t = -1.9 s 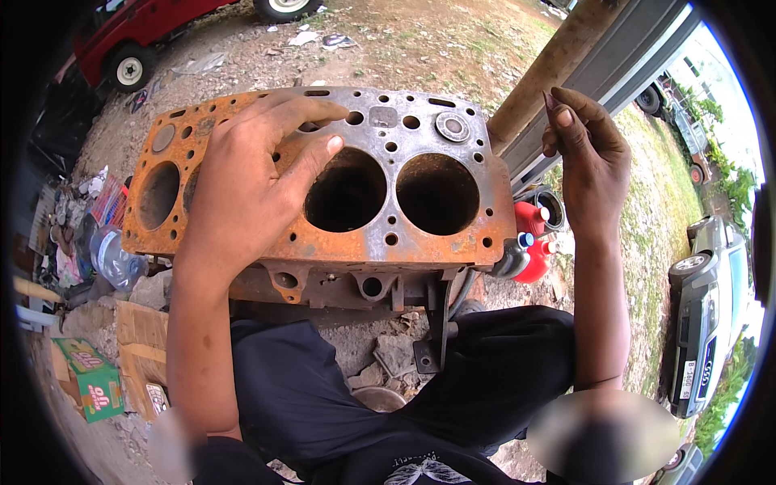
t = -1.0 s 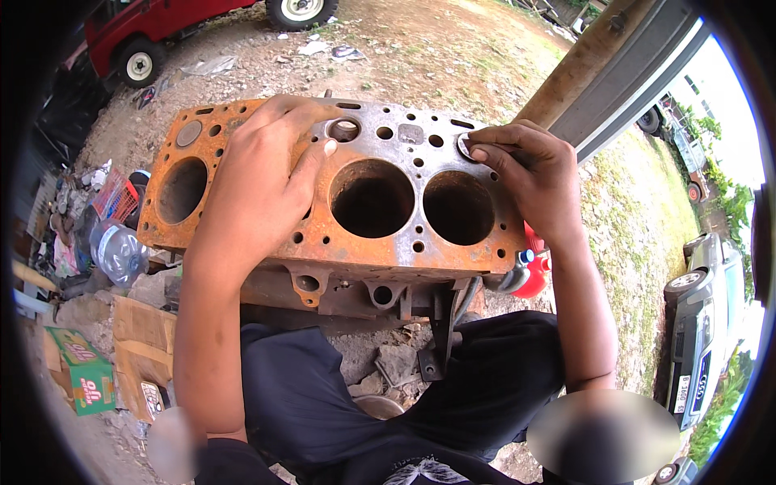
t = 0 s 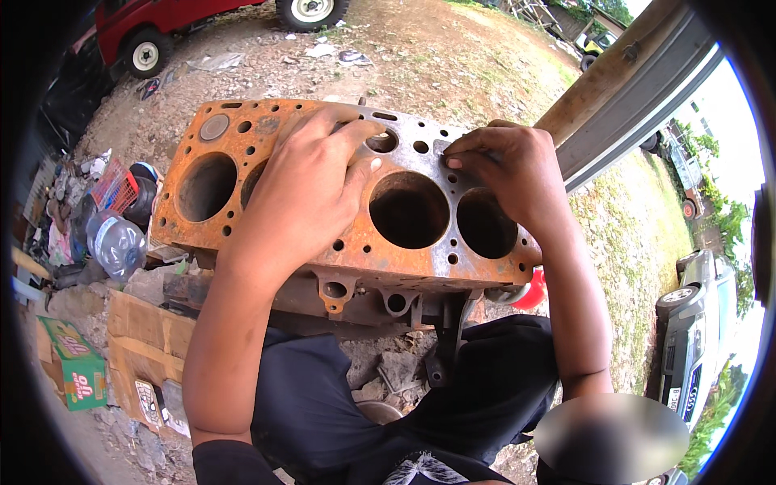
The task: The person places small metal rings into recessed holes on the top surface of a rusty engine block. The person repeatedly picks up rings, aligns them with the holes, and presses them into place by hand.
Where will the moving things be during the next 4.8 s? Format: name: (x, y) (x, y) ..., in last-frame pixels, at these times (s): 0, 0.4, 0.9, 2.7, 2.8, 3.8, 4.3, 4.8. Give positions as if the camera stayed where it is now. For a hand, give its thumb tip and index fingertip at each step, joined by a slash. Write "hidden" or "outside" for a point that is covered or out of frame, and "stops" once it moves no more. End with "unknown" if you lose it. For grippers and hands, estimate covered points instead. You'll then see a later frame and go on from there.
left hand: (371, 156)/(369, 130) (366, 152)/(369, 127) (367, 146)/(372, 126) (350, 165)/(351, 132) (350, 165)/(351, 134) (374, 164)/(367, 142) (371, 163)/(366, 137) (381, 168)/(377, 145)
right hand: (463, 159)/(456, 151) (458, 149)/(451, 142) (457, 146)/(450, 140) (447, 150)/(439, 145) (447, 151)/(440, 147) (452, 146)/(444, 143) (448, 138)/(441, 143) (460, 142)/(453, 148)

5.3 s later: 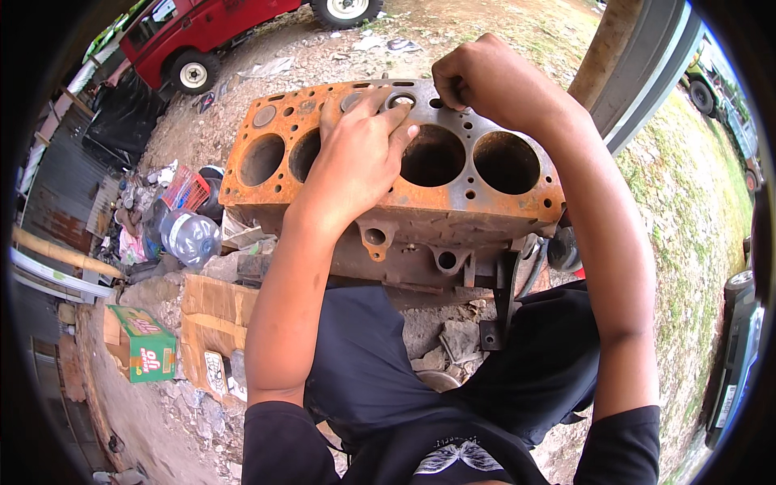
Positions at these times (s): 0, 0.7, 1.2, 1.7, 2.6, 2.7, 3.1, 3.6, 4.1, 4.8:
small reddish folded sandpaper piece: hidden hidden hidden (577, 52) (535, 78) (510, 88) (489, 107) (491, 104) (464, 106) (472, 108)
left hand: (410, 127)/(405, 104) (414, 122)/(403, 101) (410, 123)/(402, 104) (401, 133)/(396, 112) (422, 131)/(427, 101) (446, 130)/(448, 96) (449, 112)/(448, 97) (454, 119)/(465, 113) (442, 113)/(449, 97) (459, 118)/(457, 97)
right hand: (467, 93)/(461, 98) (472, 88)/(466, 96) (473, 91)/(465, 93) (556, 50)/(559, 35) (511, 83)/(507, 68) (487, 94)/(482, 82) (467, 108)/(460, 101) (473, 107)/(471, 99) (470, 109)/(470, 107) (475, 108)/(476, 113)

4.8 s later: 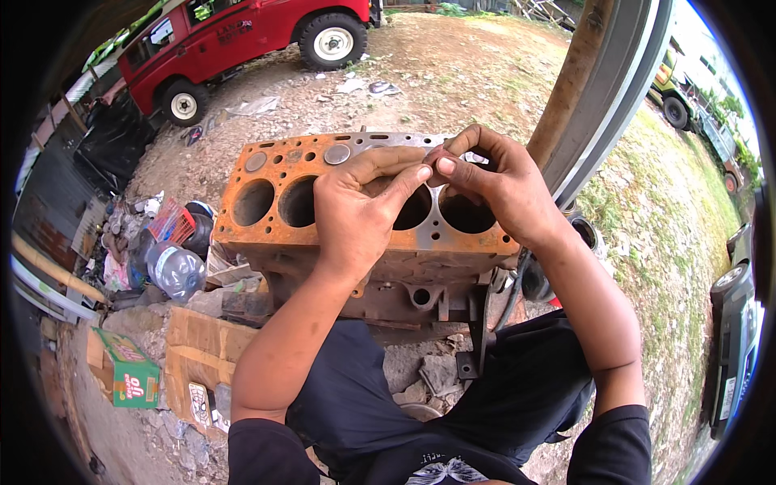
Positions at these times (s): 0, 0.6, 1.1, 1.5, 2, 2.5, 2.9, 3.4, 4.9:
left hand: (424, 169)/(423, 151) (425, 175)/(420, 155) (428, 175)/(423, 148) (423, 173)/(422, 154) (432, 181)/(428, 166) (429, 182)/(422, 159) (420, 179)/(414, 154) (420, 176)/(420, 146) (422, 180)/(425, 163)
right hand: (438, 160)/(441, 163) (449, 163)/(454, 140) (443, 167)/(435, 154) (436, 169)/(432, 159) (443, 170)/(437, 161) (442, 172)/(437, 161) (441, 172)/(438, 160) (437, 173)/(437, 155) (447, 184)/(443, 165)

